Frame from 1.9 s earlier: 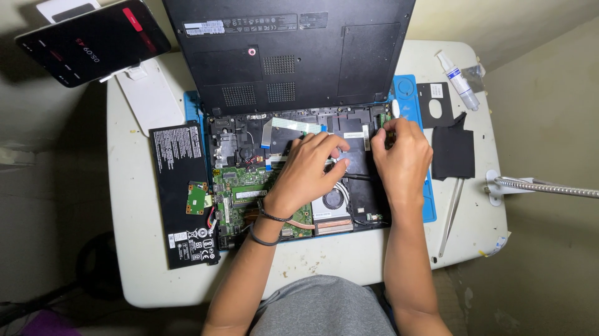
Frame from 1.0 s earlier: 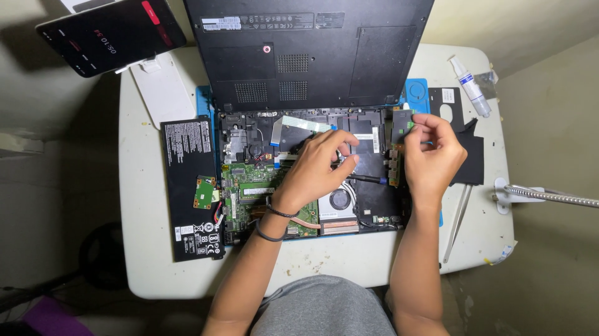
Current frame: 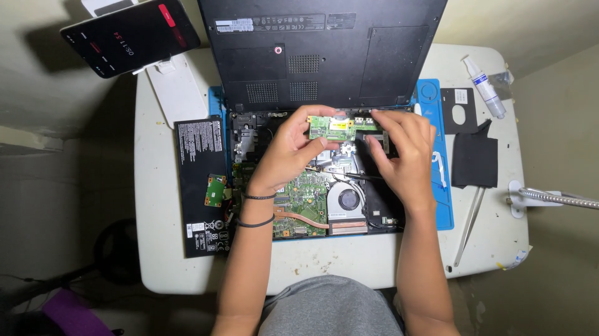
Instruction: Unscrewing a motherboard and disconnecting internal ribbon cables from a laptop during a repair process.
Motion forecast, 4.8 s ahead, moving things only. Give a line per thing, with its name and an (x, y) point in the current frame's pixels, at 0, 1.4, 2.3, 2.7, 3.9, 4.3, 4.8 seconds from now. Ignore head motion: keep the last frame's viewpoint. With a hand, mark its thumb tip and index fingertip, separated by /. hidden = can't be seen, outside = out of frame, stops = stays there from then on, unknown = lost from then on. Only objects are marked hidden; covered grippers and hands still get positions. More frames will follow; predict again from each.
long green USB daughterboard: (343, 127) (367, 128) (437, 135) (443, 142) (435, 142) stops
black screwdriver with blue cap: (351, 175) (351, 175) hidden hidden (372, 177) (360, 164) (396, 141)
left hand: (326, 138)/(334, 107) (352, 141)/(348, 125) (392, 162)/(402, 133) (411, 170)/(427, 147) (327, 154)/(330, 150) (323, 167)/(329, 167) (361, 170)/(365, 169)
right hand: (369, 135)/(372, 115) (366, 148)/(373, 137) (433, 154)/(443, 149) (437, 162)/(446, 159) (379, 182)/(382, 169) (375, 169)/(371, 160) (425, 124)/(414, 115)

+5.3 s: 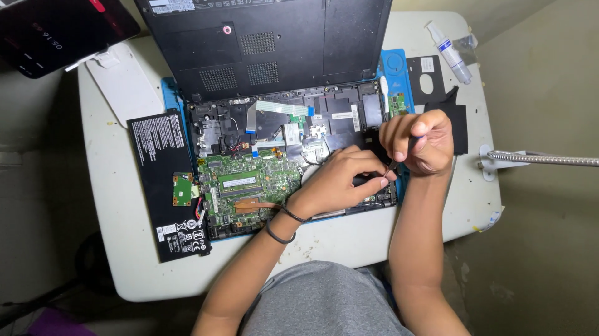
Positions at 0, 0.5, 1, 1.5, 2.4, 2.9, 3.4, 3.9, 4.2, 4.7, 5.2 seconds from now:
black screwdriver with blue cap: (397, 161) (396, 164) (395, 166) (395, 167) (401, 184) (393, 186) (402, 189) (401, 184) (400, 187) (410, 188) (400, 182)
left hand: (388, 180)/(388, 179) (387, 184)/(388, 183) (389, 186)/(386, 187) (389, 185)/(387, 184) (401, 195)/(401, 189) (404, 195)/(394, 191) (410, 195)/(392, 186) (403, 195)/(392, 187) (402, 192)/(399, 187) (405, 194)/(396, 185) (403, 189)/(394, 182)
right hand: (419, 141)/(418, 131) (410, 147)/(407, 141) (407, 153)/(406, 148) (409, 154)/(409, 149) (419, 191)/(425, 183) (422, 194)/(426, 197) (429, 201)/(428, 195) (419, 198)/(427, 195) (431, 186)/(432, 186) (449, 197)/(440, 194) (435, 181)/(427, 185)

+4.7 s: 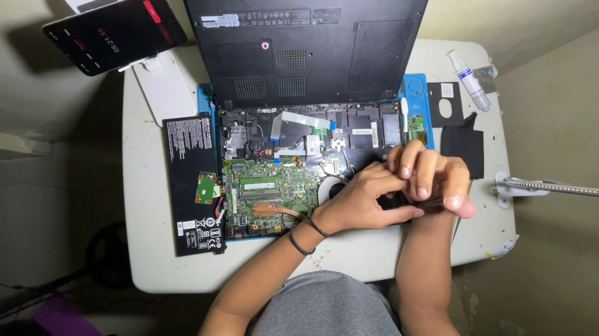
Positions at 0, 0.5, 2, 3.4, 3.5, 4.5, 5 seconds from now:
black screwdriver with blue cap: (426, 203) (415, 197) (410, 182) (399, 139) (396, 140) (354, 150) (378, 130)
left hand: (419, 209)/(411, 200) (418, 205)/(409, 198) (407, 192)/(402, 191) (339, 155)/(344, 150) (349, 156)/(353, 150) (322, 149)/(328, 146) (379, 205)/(375, 196)
right hand: (464, 215)/(454, 212) (450, 199)/(442, 202) (421, 178)/(410, 166) (456, 116)/(460, 100) (451, 116)/(454, 101) (376, 155)/(376, 139) (396, 133)/(386, 130)

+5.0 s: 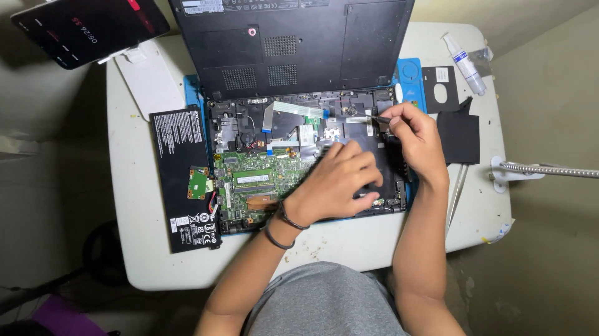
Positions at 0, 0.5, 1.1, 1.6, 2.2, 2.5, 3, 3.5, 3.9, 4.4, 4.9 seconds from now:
black screwdriver with blue cap: (373, 118) (358, 123) (358, 120) (331, 127) (278, 108) (199, 160) (182, 174) (208, 147) (321, 128) (315, 133) (313, 136)
tiny green circuit board: (378, 202) hidden hidden (325, 147) (271, 129) (250, 139) (221, 154) (197, 167) stops
left hand: (376, 194)/(371, 185) (370, 199)/(373, 200) (370, 193)/(376, 194) (318, 149)/(317, 138) (276, 146)/(275, 136) (294, 146)/(290, 140) (303, 136)/(298, 132) (289, 148)/(288, 136) (290, 151)/(288, 153) (295, 152)/(290, 158) (296, 151)/(292, 158)
right hand: (392, 119)/(381, 117) (378, 123)/(368, 124) (380, 121)/(368, 121) (334, 140)/(331, 141) (277, 131)/(280, 135) (212, 160)/(214, 152) (193, 174)/(191, 166) (227, 150)/(231, 144) (325, 143)/(323, 136) (326, 151)/(326, 145) (323, 153)/(326, 148)

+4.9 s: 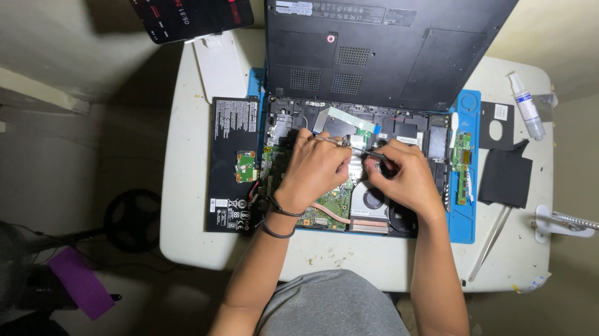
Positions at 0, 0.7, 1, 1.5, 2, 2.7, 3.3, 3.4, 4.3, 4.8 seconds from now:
black screwdriver with blue cap: (361, 151) (381, 142) (382, 142) (382, 144) (358, 149) (356, 148) (363, 146) (366, 146) (374, 124) (385, 132)
left hand: (342, 163)/(338, 169) (340, 161)/(341, 169) (340, 163)/(341, 166) (356, 160)/(352, 167) (341, 161)/(343, 165) (341, 166)/(342, 166) (339, 162)/(342, 162) (341, 161)/(342, 159) (341, 151)/(350, 147) (319, 126)/(326, 121)
right hand: (368, 169)/(372, 165) (377, 162)/(380, 158) (377, 163)/(380, 158) (376, 172)/(379, 159) (369, 169)/(373, 162) (363, 170)/(370, 167) (366, 170)/(372, 165) (371, 165)/(376, 164) (369, 142)/(364, 149) (394, 146)/(387, 133)

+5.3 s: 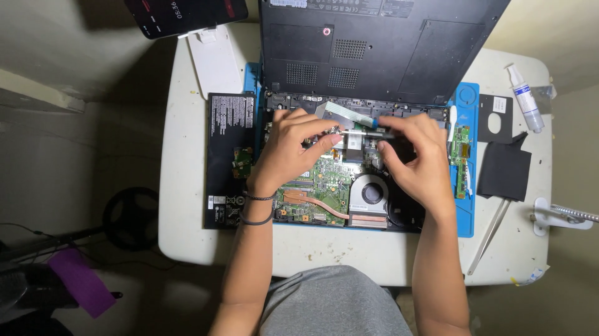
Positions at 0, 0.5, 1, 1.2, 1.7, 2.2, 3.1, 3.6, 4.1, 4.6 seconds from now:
black screwdriver with blue cap: (360, 133) (347, 128) (347, 128) (348, 129) (346, 129) (345, 129) (341, 121) (360, 120) (359, 136) (359, 133)
left hand: (338, 136)/(340, 127) (325, 132)/(333, 123) (325, 132)/(335, 123) (326, 134)/(336, 124) (323, 134)/(333, 123) (323, 133)/(333, 122) (316, 126)/(325, 117) (324, 128)/(329, 118) (288, 125)/(299, 116) (282, 136)/(285, 137)
right hand: (380, 143)/(377, 121) (339, 167)/(335, 163) (339, 171)/(339, 164) (340, 170)/(341, 165) (339, 170)/(341, 166) (346, 158)/(336, 152) (347, 145)/(343, 144) (396, 124)/(392, 106) (383, 136)/(384, 128) (382, 142)/(384, 139)

